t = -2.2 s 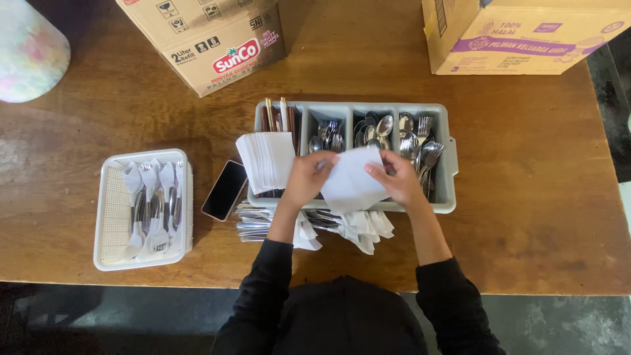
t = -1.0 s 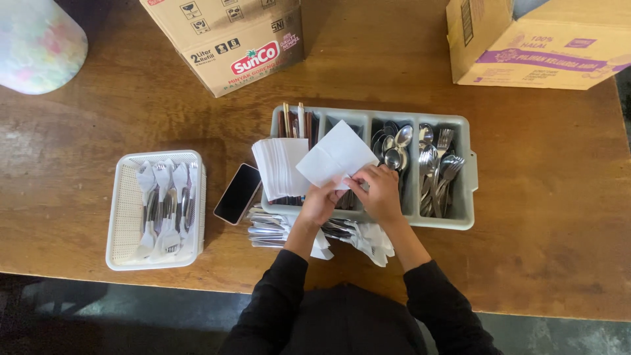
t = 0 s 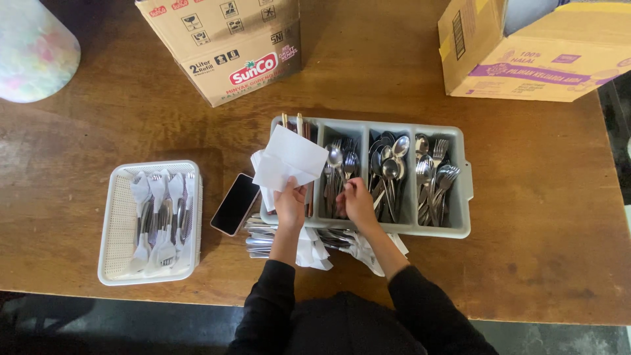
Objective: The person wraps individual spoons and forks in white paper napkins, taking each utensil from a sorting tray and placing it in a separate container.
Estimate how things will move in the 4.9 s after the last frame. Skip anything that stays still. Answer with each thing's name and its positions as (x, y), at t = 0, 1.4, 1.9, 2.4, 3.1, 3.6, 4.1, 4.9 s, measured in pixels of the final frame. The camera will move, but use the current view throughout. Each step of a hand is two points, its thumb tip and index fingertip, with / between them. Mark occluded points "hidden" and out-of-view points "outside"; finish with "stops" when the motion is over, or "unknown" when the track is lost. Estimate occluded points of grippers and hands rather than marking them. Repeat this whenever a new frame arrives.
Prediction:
white paper napkin: (292, 160) (301, 176) (308, 177) (335, 172) (334, 167) (326, 178) (331, 174) (341, 159)
metal spoon: (337, 170) (312, 211) (318, 214) hidden hidden hidden hidden hidden
metal fork: hidden hidden (346, 179) (335, 189) (341, 196) (341, 222) (353, 204) (359, 197)
left hand: (291, 179)/(287, 168) (293, 178)/(295, 169) (299, 182)/(299, 173) (328, 189)/(330, 172) (340, 180)/(345, 180) (325, 183)/(331, 191) (332, 176)/(344, 175) (351, 184)/(353, 194)
right hand: (346, 187)/(344, 187) (341, 192)/(343, 192) (346, 184)/(346, 191) (348, 206)/(345, 197) (350, 215)/(348, 228) (345, 227)/(351, 239) (353, 211)/(355, 198) (364, 203)/(359, 193)

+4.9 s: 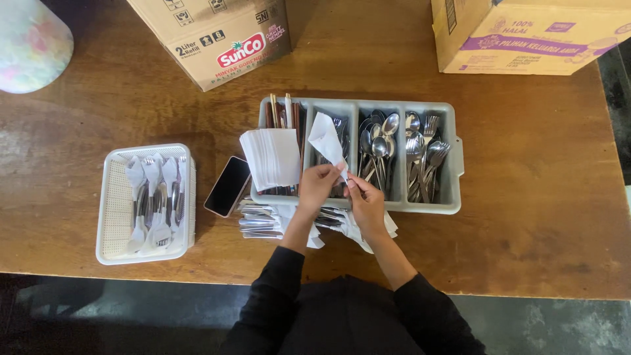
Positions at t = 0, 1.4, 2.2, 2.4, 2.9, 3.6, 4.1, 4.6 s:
white paper napkin: (326, 140) (337, 129) (327, 132) (322, 132) (315, 141) (374, 215) hidden hidden
metal fork: (345, 177) (346, 173) (339, 175) (334, 175) (332, 187) (350, 207) hidden hidden
left hand: (337, 165)/(340, 175) (338, 166)/(354, 169) (332, 163)/(344, 163) (326, 160)/(336, 163) (332, 168)/(337, 171) (350, 210)/(355, 203) (322, 181)/(323, 178) (275, 169)/(275, 167)
right hand: (350, 183)/(345, 174) (354, 177)/(351, 190) (345, 183)/(339, 196) (342, 183)/(339, 196) (339, 193)/(337, 207) (366, 215)/(370, 208) (335, 200)/(338, 193) (287, 184)/(288, 178)

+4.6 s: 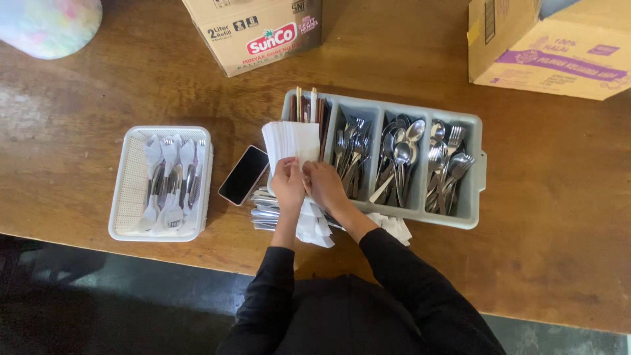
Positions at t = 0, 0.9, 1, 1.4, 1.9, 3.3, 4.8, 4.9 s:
white paper napkin: (304, 143) (323, 163) (331, 159) (354, 158) (366, 153) (378, 190) (373, 178) (371, 167)
left hand: (295, 163)/(295, 161) (311, 165)/(304, 158) (305, 160)/(295, 152) (369, 195)/(373, 171) (359, 161)/(361, 157) (371, 172)/(351, 154) (364, 156)/(362, 153) (354, 147)/(352, 146)
right hand: (306, 179)/(307, 174) (333, 182)/(348, 162) (348, 182)/(362, 162) (384, 176)/(394, 161) (398, 175)/(405, 155) (406, 153)/(408, 149) (391, 163)/(395, 147) (391, 171)/(392, 158)

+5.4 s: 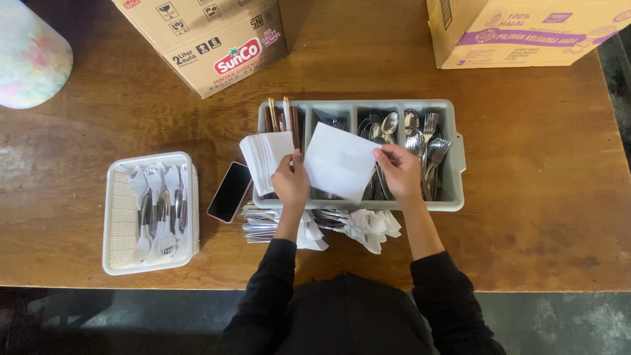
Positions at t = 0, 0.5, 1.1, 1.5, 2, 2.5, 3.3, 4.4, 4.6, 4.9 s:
white paper napkin: (340, 162) (337, 163) (339, 159) (303, 154) (307, 156) (312, 156) (348, 148) (297, 162) stops
metal spoon: hidden (381, 159) (381, 159) (380, 156) (376, 150) (374, 159) (344, 161) (309, 197) stops
left hand: (295, 152)/(296, 158) (320, 166)/(336, 160) (338, 183)/(341, 175) (295, 171)/(296, 161) (298, 173)/(298, 163) (301, 172)/(307, 163) (338, 184)/(342, 185) (288, 165)/(290, 157) stops
right hand: (378, 152)/(378, 148) (340, 199)/(339, 195) (344, 180)/(348, 179) (374, 172)/(383, 165) (374, 167)/(384, 171) (376, 171)/(375, 180) (351, 186)/(346, 176) (326, 180)/(333, 177) (325, 185)/(326, 182) (326, 183)/(326, 183)

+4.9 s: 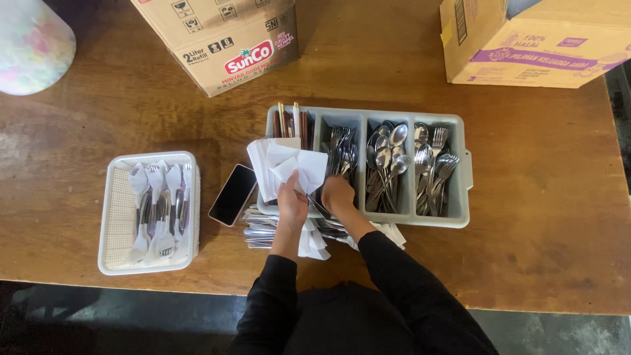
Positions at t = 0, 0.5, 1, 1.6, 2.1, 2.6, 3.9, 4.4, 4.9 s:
white paper napkin: (301, 169) (320, 167) (343, 168) (336, 167) (326, 172) (334, 178) (336, 155) (353, 142) (336, 149)
metal spoon: (314, 203) (333, 208) hidden hidden hidden hidden hidden hidden hidden
metal fork: (344, 168) (341, 183) (339, 187) (346, 209) (343, 207) (355, 204) (353, 193) (361, 187) (349, 194)
left hand: (293, 172)/(295, 165) (312, 177)/(312, 172) (335, 176)/(339, 174) (327, 172)/(339, 170) (325, 154)/(337, 150) (322, 157)/(309, 137) (351, 181)/(355, 189) (357, 186)/(367, 186) (346, 181)/(355, 183)
right hand: (332, 188)/(332, 188) (355, 199)/(352, 185) (354, 212)/(354, 204) (352, 211)/(355, 227) (347, 211)/(342, 208) (357, 208)/(355, 199) (356, 204)/(348, 206) (366, 193)/(360, 206) (356, 202)/(350, 215)

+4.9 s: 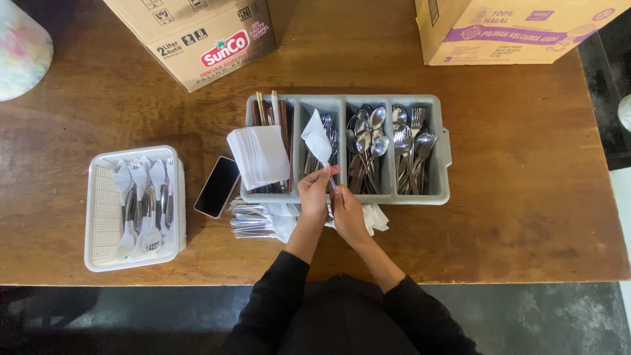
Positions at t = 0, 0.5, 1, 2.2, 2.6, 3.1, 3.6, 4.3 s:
white paper napkin: (317, 137) (316, 138) (348, 185) hidden hidden hidden hidden hidden
metal fork: (331, 180) (331, 183) (317, 197) hidden hidden hidden hidden hidden
white paper napkin: hidden hidden hidden (273, 143) (279, 150) (277, 163) (280, 173) (280, 179)
left hand: (328, 168)/(337, 170) (320, 166)/(330, 171) (322, 199)/(324, 189) (271, 181)/(270, 165) (267, 180)/(262, 157) (262, 184)/(262, 163) (261, 191)/(267, 170) (262, 193)/(269, 176)
right hand: (338, 188)/(334, 201) (338, 191)/(337, 205) (356, 199)/(355, 180) (279, 179)/(279, 169) (280, 176)/(294, 167) (279, 178)/(292, 164) (274, 183)/(292, 162) (275, 181)/(288, 169)

